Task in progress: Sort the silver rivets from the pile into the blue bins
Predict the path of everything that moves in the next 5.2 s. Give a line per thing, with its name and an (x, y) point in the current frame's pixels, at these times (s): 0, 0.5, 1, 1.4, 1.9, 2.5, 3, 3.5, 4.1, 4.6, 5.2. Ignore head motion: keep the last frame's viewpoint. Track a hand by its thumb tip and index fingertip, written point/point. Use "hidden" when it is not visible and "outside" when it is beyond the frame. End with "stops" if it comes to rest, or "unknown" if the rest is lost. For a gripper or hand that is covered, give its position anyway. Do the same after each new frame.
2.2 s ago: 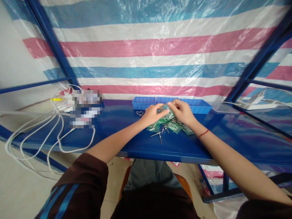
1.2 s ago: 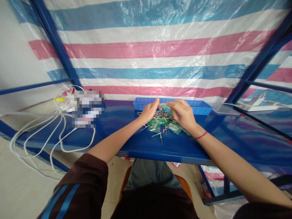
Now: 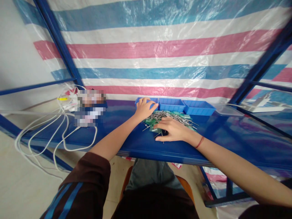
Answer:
small green circuit board: (158, 130) (160, 127) (166, 113) (161, 106) (170, 108) (165, 106) (144, 99) hidden hidden hidden hidden
small green circuit board: hidden hidden hidden hidden hidden hidden hidden (165, 124) (169, 113) (166, 108) (166, 105)
left hand: (157, 105)/(155, 105) (163, 111)/(162, 111) (165, 108)/(166, 111) (164, 108)/(161, 108) (167, 114)/(169, 106) (166, 106)/(163, 110) (145, 99)/(143, 96) (153, 102)/(152, 102) (168, 110)/(167, 112) (167, 110)/(165, 110) (168, 107)/(169, 107)
right hand: (156, 141)/(154, 130) (159, 126)/(160, 127) (169, 110)/(169, 114) (172, 103)/(172, 111) (171, 107)/(172, 111) (172, 110)/(165, 105) (169, 110)/(166, 103) (161, 126)/(164, 125) (173, 108)/(173, 111) (167, 111)/(173, 114) (173, 108)/(169, 104)

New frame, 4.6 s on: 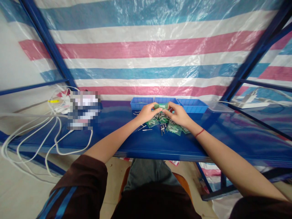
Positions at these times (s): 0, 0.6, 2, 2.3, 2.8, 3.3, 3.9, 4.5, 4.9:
small green circuit board: (161, 107) (161, 104) (139, 93) hidden hidden hidden hidden hidden hidden
small green circuit board: hidden hidden hidden hidden hidden hidden (164, 104) (164, 107) (159, 101)
left hand: (162, 109)/(160, 109) (163, 107)/(164, 107) (139, 96)/(138, 94) (146, 104)/(144, 102) (152, 108)/(151, 107) (153, 112)/(150, 103) (163, 109)/(163, 107) (160, 100)/(164, 109) (159, 103)/(160, 100)
right hand: (162, 110)/(168, 113) (168, 107)/(163, 103) (170, 103)/(170, 99) (169, 110)/(167, 111) (173, 112)/(171, 113) (172, 112)/(169, 113) (166, 104)/(165, 104) (168, 107)/(164, 105) (172, 97)/(166, 99)

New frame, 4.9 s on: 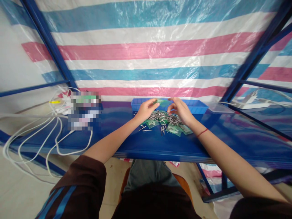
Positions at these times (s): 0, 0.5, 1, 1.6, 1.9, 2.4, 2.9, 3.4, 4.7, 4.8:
small green circuit board: (159, 102) (165, 104) (141, 101) hidden hidden hidden hidden hidden hidden hidden
small green circuit board: hidden hidden hidden (155, 121) (161, 108) (162, 108) (165, 102) (144, 93) hidden hidden
left hand: (159, 104)/(160, 101) (161, 108)/(163, 103) (139, 99)/(139, 98) (155, 105)/(153, 105) (158, 103)/(161, 106) (158, 107)/(161, 106) (154, 101)/(158, 99) (143, 96)/(143, 94) (163, 110)/(159, 111) (163, 109)/(161, 110)
right hand: (172, 98)/(166, 100) (165, 107)/(165, 104) (168, 106)/(169, 100) (155, 122)/(153, 123) (164, 106)/(162, 109) (166, 101)/(165, 112) (169, 105)/(169, 105) (171, 111)/(167, 108) (164, 115)/(166, 112) (165, 112)/(168, 113)

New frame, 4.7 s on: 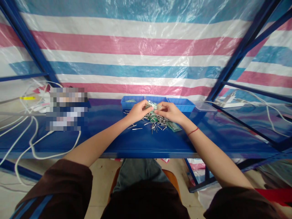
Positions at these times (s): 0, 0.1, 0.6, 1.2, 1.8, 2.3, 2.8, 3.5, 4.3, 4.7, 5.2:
small green circuit board: (152, 106) (153, 106) (151, 101) (154, 107) (136, 100) hidden hidden hidden hidden hidden hidden
small green circuit board: (174, 127) (174, 127) (174, 127) (174, 127) (174, 127) (174, 127) (174, 124) (152, 103) (153, 106) (144, 92) hidden
left hand: (153, 109)/(149, 109) (153, 107)/(151, 108) (152, 104)/(151, 106) (152, 111)/(156, 103) (134, 101)/(135, 100) (136, 131)/(134, 118) (147, 126)/(145, 114) (149, 102)/(148, 106) (148, 107)/(153, 104) (139, 95)/(141, 92) (137, 98)/(136, 100)
right hand: (154, 113)/(156, 111) (154, 111)/(158, 111) (159, 104)/(156, 98) (157, 105)/(158, 104) (159, 106)/(158, 106) (167, 131)/(169, 119) (174, 122)/(177, 125) (153, 106)/(157, 109) (157, 102)/(155, 103) (160, 102)/(161, 93) (175, 112)/(175, 112)

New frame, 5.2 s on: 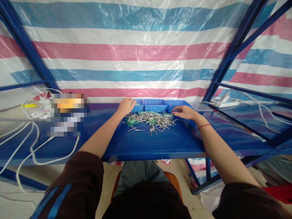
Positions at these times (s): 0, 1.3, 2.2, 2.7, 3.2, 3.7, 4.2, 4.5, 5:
small green circuit board: hidden (160, 108) (161, 107) (136, 101) hidden hidden hidden hidden hidden
small green circuit board: hidden hidden hidden hidden hidden (151, 111) (151, 108) (151, 107) (152, 103)
left hand: (136, 102)/(135, 103) (153, 103)/(157, 111) (156, 113)/(163, 109) (135, 100)/(135, 98) (140, 105)/(139, 105) (148, 109)/(150, 107) (149, 109)/(149, 110) (146, 99)/(151, 106) (149, 105)/(149, 104)
right hand: (173, 114)/(172, 113) (164, 110)/(162, 110) (163, 110)/(164, 105) (164, 107)/(163, 102) (160, 116)/(159, 117) (154, 110)/(152, 112) (151, 109)/(151, 107) (155, 108)/(151, 108) (162, 98)/(158, 99)

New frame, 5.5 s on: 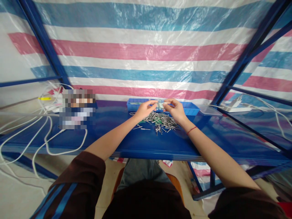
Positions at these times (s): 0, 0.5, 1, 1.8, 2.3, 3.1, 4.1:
small green circuit board: (160, 105) (146, 102) hidden hidden hidden hidden hidden
small green circuit board: hidden hidden hidden hidden hidden (159, 105) (148, 97)
left hand: (156, 105)/(158, 102) (145, 102)/(145, 101) (148, 107)/(147, 104) (150, 111)/(155, 111) (152, 114)/(154, 113) (159, 108)/(158, 108) (146, 96)/(145, 94)
right hand: (162, 104)/(164, 102) (170, 107)/(171, 103) (170, 110)/(169, 106) (167, 114)/(161, 115) (164, 118)/(160, 113) (162, 106)/(162, 107) (161, 107)/(157, 101)

